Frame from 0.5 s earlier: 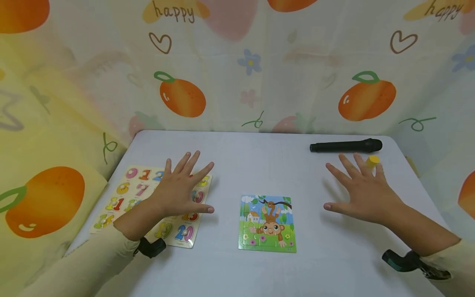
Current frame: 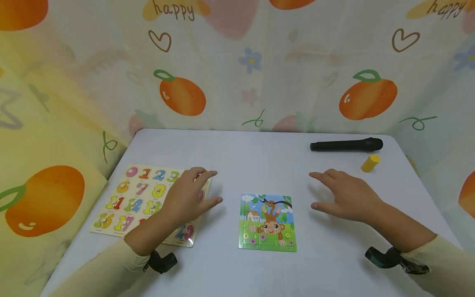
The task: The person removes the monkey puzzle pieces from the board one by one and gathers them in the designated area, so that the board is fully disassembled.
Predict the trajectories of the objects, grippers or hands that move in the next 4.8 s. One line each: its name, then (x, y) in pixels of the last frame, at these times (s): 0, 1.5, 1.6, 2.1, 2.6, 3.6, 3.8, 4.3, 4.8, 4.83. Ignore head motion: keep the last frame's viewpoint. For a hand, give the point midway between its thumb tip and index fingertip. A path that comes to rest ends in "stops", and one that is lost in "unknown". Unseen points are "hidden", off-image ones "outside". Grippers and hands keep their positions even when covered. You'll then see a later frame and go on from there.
jigsaw piece with sky and green tree: (252, 205) (252, 205) (252, 205) (252, 205) (252, 205) (253, 202) (255, 200) (270, 194) (295, 185) (297, 185)
left hand: (215, 186) (244, 222) stops
right hand: (305, 190) (248, 200) (247, 201) (251, 202) (251, 201) (247, 197) (249, 195) (265, 187) (290, 180) (291, 179)

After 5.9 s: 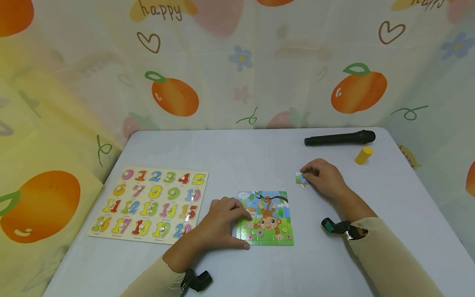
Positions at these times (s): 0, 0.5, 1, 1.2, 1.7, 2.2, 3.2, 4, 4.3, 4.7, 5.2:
monkey puzzle board: (264, 218) (257, 207) stops
jigsaw piece with monkey tail and body: (263, 202) (263, 202) (263, 202) (263, 202) (263, 202) (263, 202) (263, 202) (255, 195) (254, 195) (252, 195) (254, 190)
left hand: (246, 233) (240, 222) (243, 212) (244, 210) (243, 210) (243, 210) (243, 209) stops
right hand: (299, 172) (297, 168) (277, 168) (267, 171) (245, 185) (248, 189) (250, 192) (249, 192) (249, 191) (245, 189) (247, 183)

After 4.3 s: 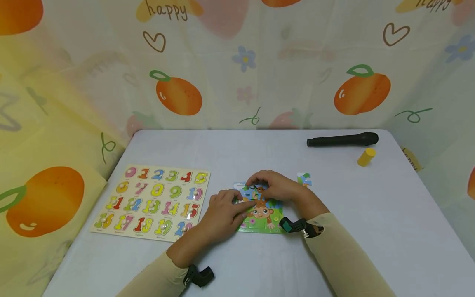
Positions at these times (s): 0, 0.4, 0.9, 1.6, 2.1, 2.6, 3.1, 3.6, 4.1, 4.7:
jigsaw piece with monkey tail and body: (255, 191) (254, 191) (256, 188) (281, 179) (303, 176) (320, 179) stops
right hand: (251, 191) (247, 188) (249, 183) (274, 175) (296, 171) (313, 174) (316, 175) (316, 173) (316, 174) (315, 169)

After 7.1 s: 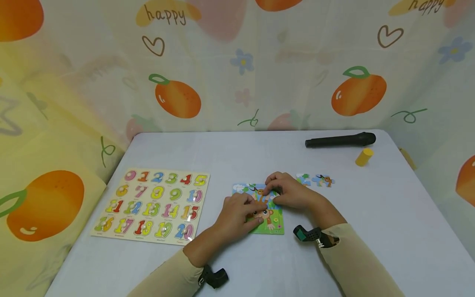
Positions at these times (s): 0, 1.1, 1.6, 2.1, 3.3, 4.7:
jigsaw piece with dark branch: (271, 195) (270, 188) (283, 181) (305, 174) (347, 180) (346, 184)
right hand: (265, 197) (262, 187) (274, 179) (295, 171) (336, 176) (331, 172)

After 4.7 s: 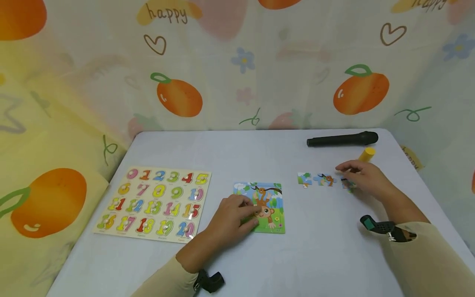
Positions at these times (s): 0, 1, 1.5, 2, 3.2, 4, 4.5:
left hand: (256, 214) (236, 210) stops
right hand: (333, 171) (272, 183) (244, 193) (242, 199) (244, 203) (243, 202) (240, 201)

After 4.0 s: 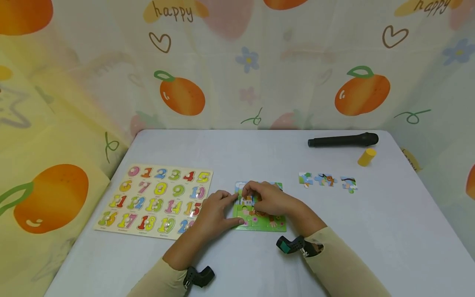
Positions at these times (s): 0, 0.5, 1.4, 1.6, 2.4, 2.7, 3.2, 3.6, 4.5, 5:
jigsaw piece with house and grass: (247, 202) (246, 201) (261, 194) (265, 195) (302, 197) (305, 198) (306, 199) (306, 199) (305, 200) hidden
left hand: (237, 206) (237, 206) (237, 206) (237, 206) (238, 207) (238, 207) (238, 206) (238, 206) (248, 205) (248, 206)
right hand: (244, 201) (242, 200) (258, 188) (265, 189) (300, 192) (303, 193) (304, 195) (305, 194) (293, 189) (266, 193)

